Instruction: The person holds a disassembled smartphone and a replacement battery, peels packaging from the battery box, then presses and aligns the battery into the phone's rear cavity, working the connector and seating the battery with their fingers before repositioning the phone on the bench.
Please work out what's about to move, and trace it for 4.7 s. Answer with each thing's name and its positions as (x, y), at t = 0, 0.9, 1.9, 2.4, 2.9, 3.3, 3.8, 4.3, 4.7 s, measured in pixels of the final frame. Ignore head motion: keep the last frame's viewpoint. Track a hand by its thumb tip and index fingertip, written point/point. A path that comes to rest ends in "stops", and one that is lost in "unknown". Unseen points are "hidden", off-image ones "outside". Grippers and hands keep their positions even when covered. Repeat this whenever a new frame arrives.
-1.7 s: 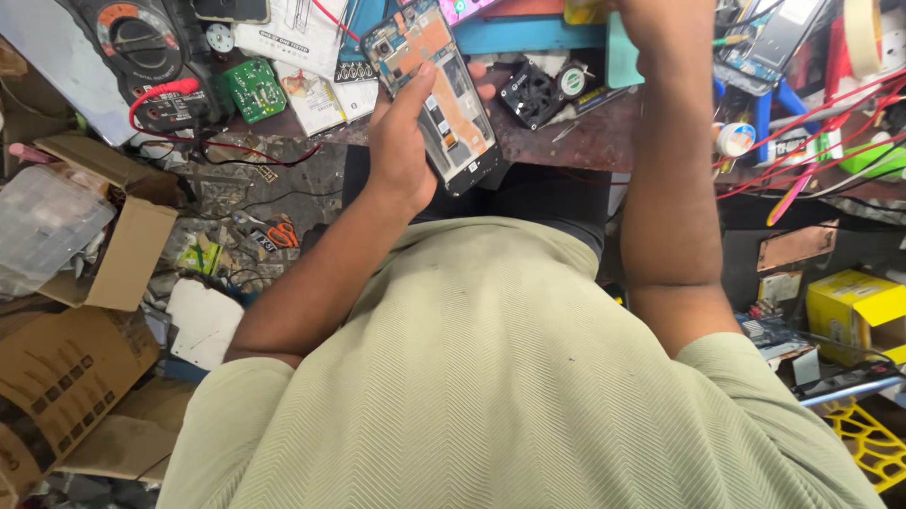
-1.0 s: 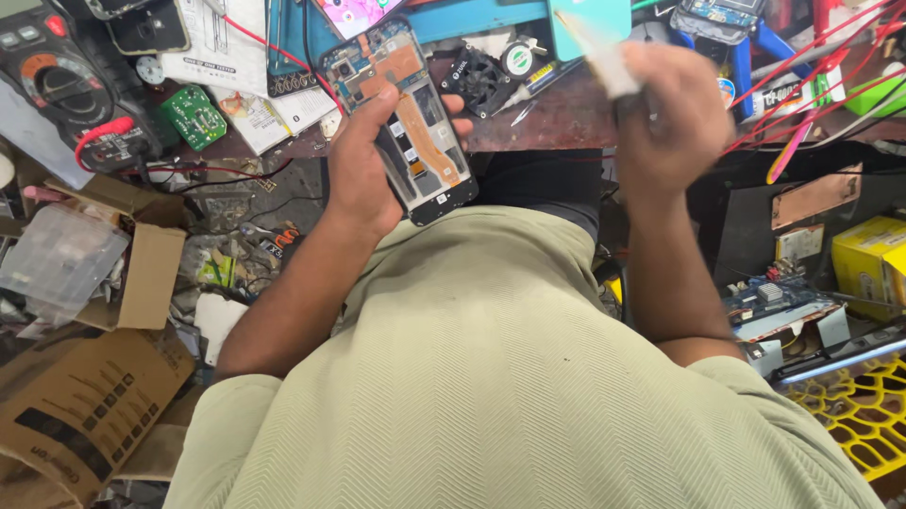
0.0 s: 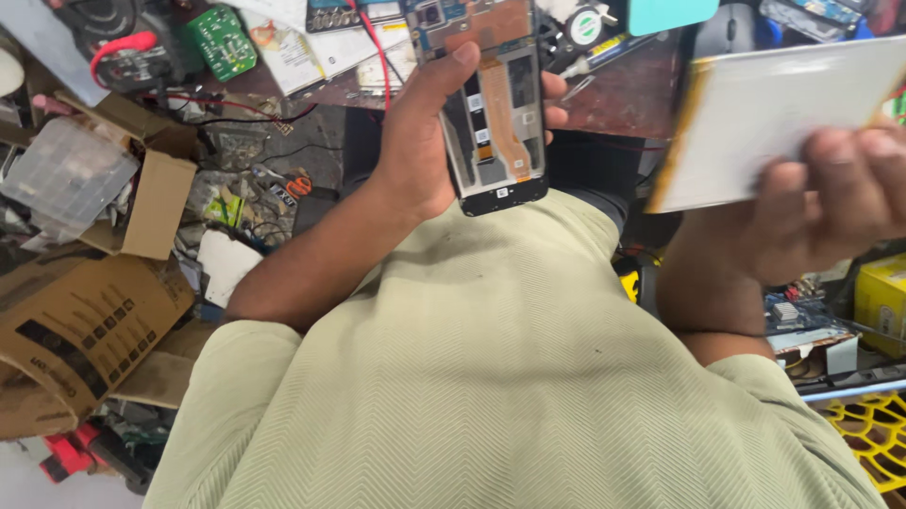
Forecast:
disassembled smartphone: (486, 96) (495, 85) (504, 90) (512, 115) (558, 80) (561, 57) (563, 38) (565, 49) (571, 73)
yellow-edged phone battery: (779, 124) (628, 73) (517, 129) (512, 137) (556, 100) (555, 76) (557, 59) (558, 72) (565, 101)
left hand: (462, 48)/(528, 44) (487, 115)/(510, 14) (505, 143)/(523, 41) (526, 118)/(511, 49) (551, 106)/(556, 57) (542, 74)/(542, 39) (549, 48)/(536, 32) (549, 73)/(539, 37) (546, 109)/(536, 82)
right hand: (730, 161)/(786, 168) (633, 109)/(641, 77) (525, 143)/(554, 90) (523, 155)/(524, 110) (584, 82)/(578, 35) (569, 96)/(589, 14) (597, 59)/outside (574, 98)/(595, 20) (567, 133)/(589, 48)

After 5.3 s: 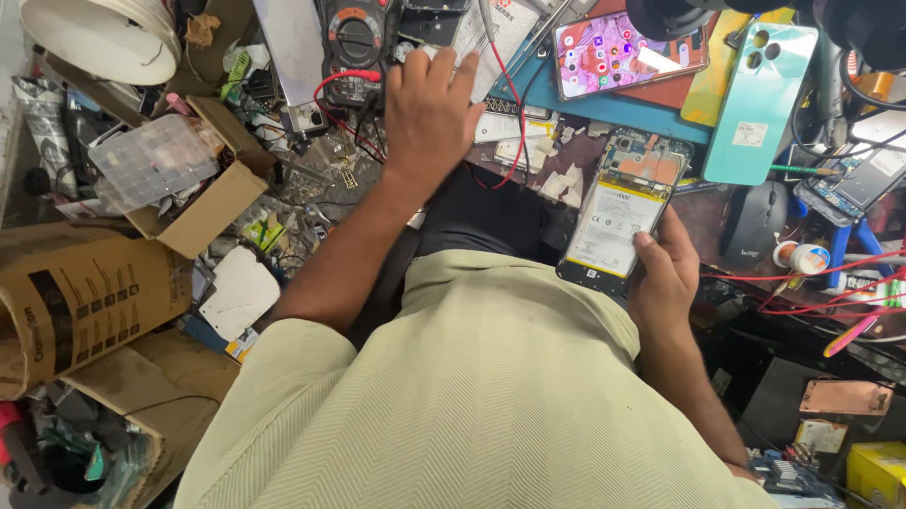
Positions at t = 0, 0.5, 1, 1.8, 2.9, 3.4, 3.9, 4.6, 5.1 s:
disassembled smartphone: (624, 212) (621, 208) (562, 176) (661, 217) (767, 234) (749, 239) (729, 236) (686, 255) (589, 237)
yellow-edged phone battery: (617, 229) (615, 225) (556, 191) (636, 238) (743, 238) (727, 245) (710, 243) (677, 276) (598, 259)
white packaging sleeve with orange print: (488, 35) (490, 37) (514, 61) (596, 193) (683, 199) (641, 221) (626, 221) (617, 273) (592, 267)
left hand: (487, 109)/(478, 65) (489, 83)/(485, 75) (500, 102)/(507, 83) (506, 214)/(495, 180) (613, 247)/(655, 162) (589, 260)/(618, 196) (586, 270)/(622, 192) (579, 338)/(615, 250) (535, 314)/(579, 250)
right hand: (641, 239)/(647, 192) (639, 236)/(645, 190) (578, 198)/(588, 159) (677, 235)/(668, 192) (772, 258)/(795, 212) (757, 260)/(776, 220) (759, 254)/(765, 217) (692, 259)/(697, 246) (720, 195)/(716, 174)

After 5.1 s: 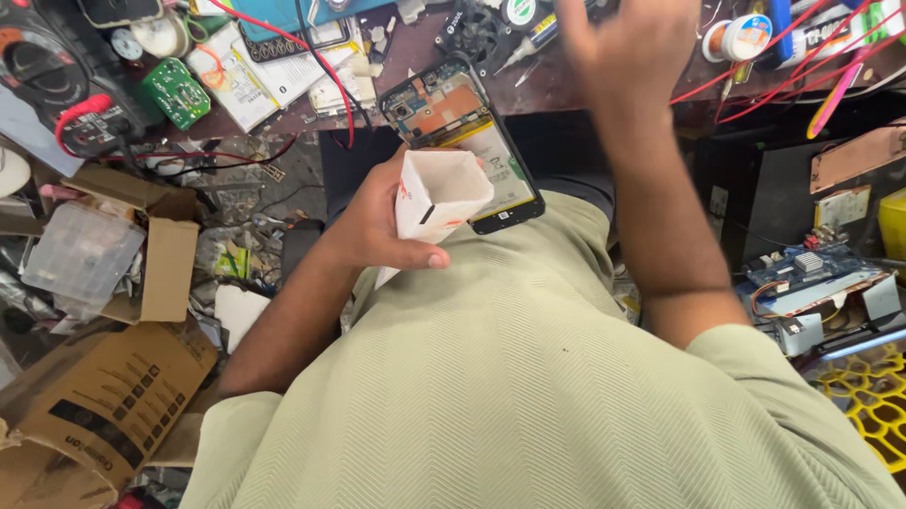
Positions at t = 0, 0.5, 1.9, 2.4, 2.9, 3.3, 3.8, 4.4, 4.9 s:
disassembled smartphone: (462, 144) (441, 119) (461, 128) (454, 104) (451, 113) (460, 120) (462, 124) (469, 134) (469, 132)
yellow-edged phone battery: (484, 164) (466, 137) (485, 146) (477, 127) (475, 132) (490, 140) stops
white packaging sleeve with orange print: (428, 212) (417, 194) (438, 194) (417, 174) (421, 179) (436, 188) (438, 188) (441, 194) (440, 186)
teal phone back cover: hidden outside (541, 45) (541, 45) (541, 45) (541, 45) (556, 44) (572, 39) (574, 55)
black motherboard cover plate: hidden hidden hidden hidden hidden hidden outside outside (586, 4)
left hand: (441, 262)/(464, 161) (447, 237)/(446, 141) (466, 224)/(464, 139) (434, 204)/(446, 130) (447, 211)/(445, 136) (467, 220)/(464, 136) (464, 218)/(463, 138) (475, 237)/(472, 148) (469, 228)/(466, 136)
right hand: (595, 6)/outside outside unknown

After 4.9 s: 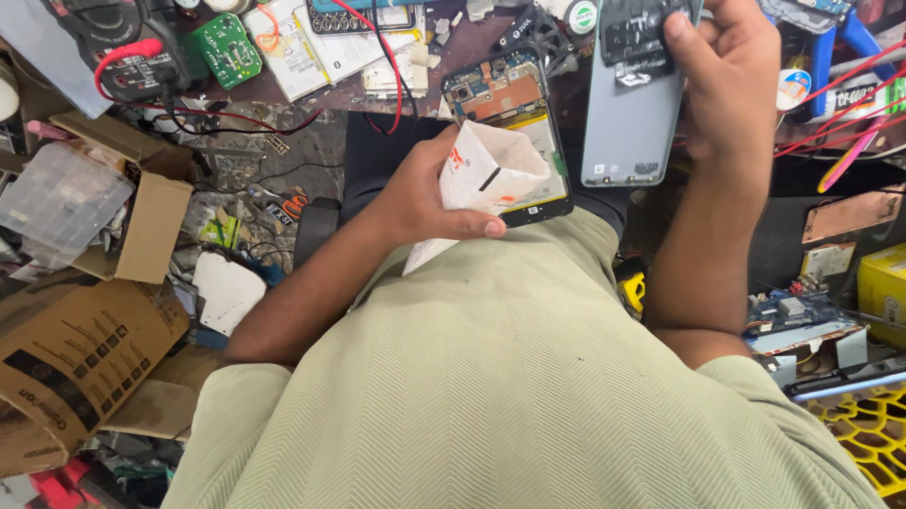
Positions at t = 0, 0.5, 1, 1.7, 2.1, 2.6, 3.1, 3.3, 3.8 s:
disassembled smartphone: (510, 139) (537, 171) (545, 174) (552, 181) (587, 168) (649, 130) (630, 117) (627, 119) (614, 132)
yellow-edged phone battery: (528, 156) (547, 174) (553, 180) (546, 198) (574, 185) (627, 145) (611, 130) (608, 132) (598, 139)
white packaging sleeve with orange print: (473, 187) (495, 212) (496, 215) (488, 254) (448, 214) (473, 200) (470, 188) (468, 189) (457, 190)
teal phone back cover: (637, 82) (595, 144) (604, 146) (539, 164) (574, 145) (642, 97) (620, 84) (615, 87) (615, 93)
black motherboard cover plate: (640, 34) (582, 89) (583, 91) hidden hidden hidden hidden hidden hidden
left hand: (497, 231)/(503, 142) (519, 265)/(534, 185) (529, 264)/(540, 194) (527, 304)/(523, 223) (485, 252)/(479, 148) (515, 235)/(534, 134) (497, 223)/(525, 119) (494, 231)/(519, 120) (489, 233)/(510, 120)
right hand: (675, 29)/(680, 3) (594, 129)/(625, 64) (613, 112)/(613, 77) (583, 138)/(590, 100) (641, 130)/(644, 84) (735, 88)/(738, 50) (712, 90)/(700, 54) (710, 96)/(697, 59) (704, 115)/(705, 71)

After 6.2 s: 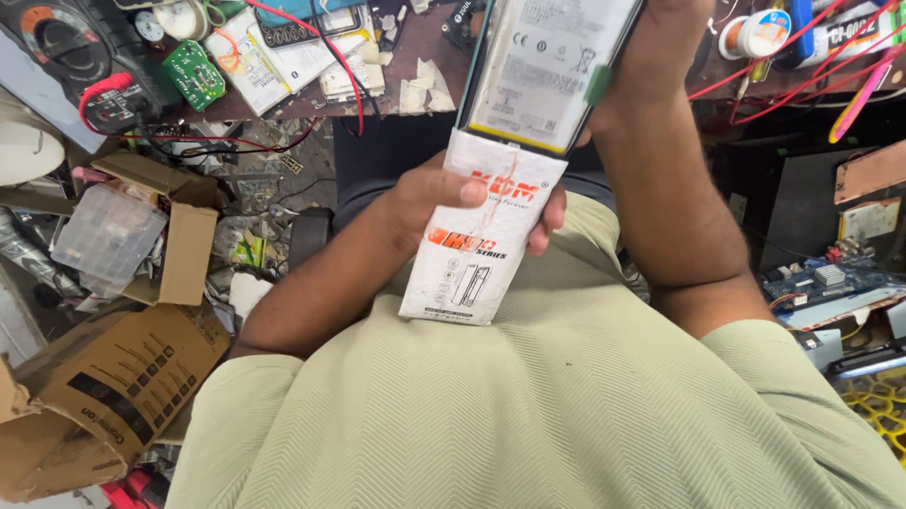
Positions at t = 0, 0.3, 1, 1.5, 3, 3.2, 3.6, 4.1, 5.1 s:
disassembled smartphone: (552, 42) (543, 58) (519, 80) (581, 5) (564, 92) (566, 97) (568, 100) (576, 88) (578, 45)
yellow-edged phone battery: (546, 68) (536, 84) (514, 102) (561, 24) (536, 103) (539, 107) (542, 110) (552, 95) (556, 54)
white packaging sleeve with orange print: (481, 230) (475, 244) (467, 248) (465, 102) (476, 144) (477, 146) (478, 150) (433, 140) (384, 119)
teal phone back cover: (481, 42) (473, 56) (454, 77) hidden (582, 146) (584, 150) (586, 157) (569, 25) (494, 8)
left hand: (474, 193)/(563, 161) (471, 219)/(558, 172) (471, 225)/(547, 183) (525, 127)/outside (534, 176)/(509, 52) (534, 179)/(505, 51) (532, 182)/(510, 41) (528, 166)/(511, 18) (490, 90)/outside
right hand: outside outside/(508, 0) outside/(502, 5) outside (679, 132)/(690, 7) (672, 137)/(686, 19) (664, 149)/(691, 47) (674, 67)/outside (537, 95)/(704, 34)

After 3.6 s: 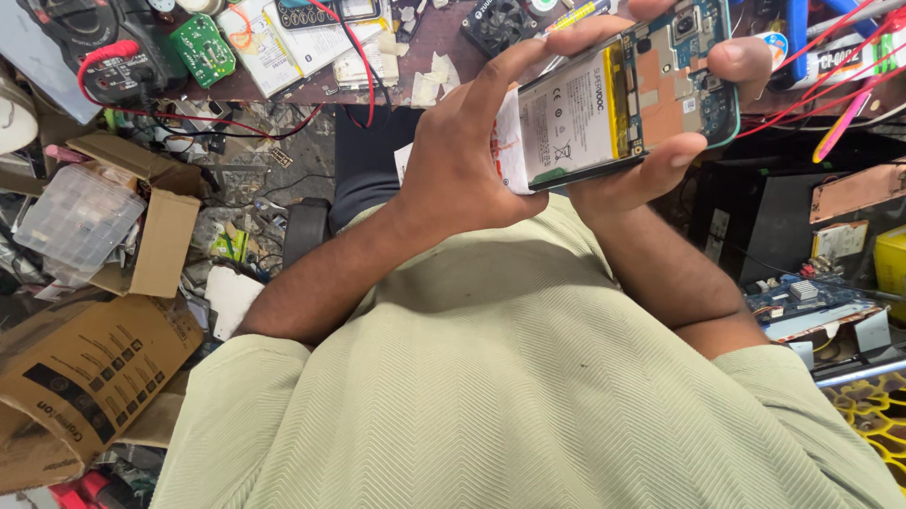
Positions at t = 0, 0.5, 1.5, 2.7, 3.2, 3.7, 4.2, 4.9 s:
disassembled smartphone: (595, 103) (595, 94) (597, 54) (587, 70) (593, 56) (576, 58) (578, 56) (558, 59)
yellow-edged phone battery: (568, 112) (570, 99) (574, 60) (573, 74) (574, 63) (556, 66) (557, 64) (538, 67)
white packaging sleeve with orange print: (495, 148) (453, 135) (405, 111) (420, 110) (459, 115) (459, 120) (458, 117) (436, 122)
teal phone back cover: (609, 160) (592, 32) (517, 11) (536, 27) (544, 21) (534, 22) (534, 20) (509, 24)
left hand: (545, 184)/(539, 42) (541, 168)/(545, 18) (509, 90)/outside (527, 98)/(567, 10) (536, 154)/(543, 85) (521, 148)/(532, 78) (511, 137)/(517, 91) (511, 127)/(508, 74)
right hand: (688, 156)/(717, 59) (694, 79)/(727, 8) (553, 99)/(719, 51) (547, 116)/(699, 70) (568, 99)/(720, 22) (558, 103)/(695, 17) (552, 100)/(700, 15) (536, 99)/(683, 3)

